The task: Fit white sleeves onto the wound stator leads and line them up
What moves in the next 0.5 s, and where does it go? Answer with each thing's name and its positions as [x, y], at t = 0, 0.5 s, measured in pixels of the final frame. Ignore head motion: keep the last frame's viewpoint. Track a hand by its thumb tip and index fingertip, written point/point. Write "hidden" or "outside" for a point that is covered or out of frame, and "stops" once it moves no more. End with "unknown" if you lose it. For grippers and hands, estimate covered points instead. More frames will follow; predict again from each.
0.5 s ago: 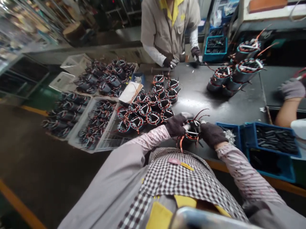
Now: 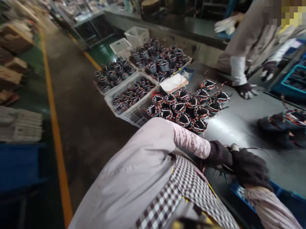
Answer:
right hand: [231, 156]/[232, 156] [248, 159]/[251, 156]

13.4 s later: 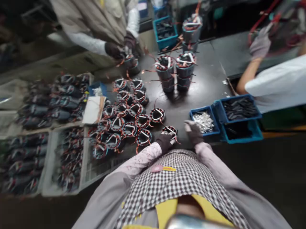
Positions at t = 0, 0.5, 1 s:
wound stator with red and black leads: [157, 116] [159, 118] [161, 121]

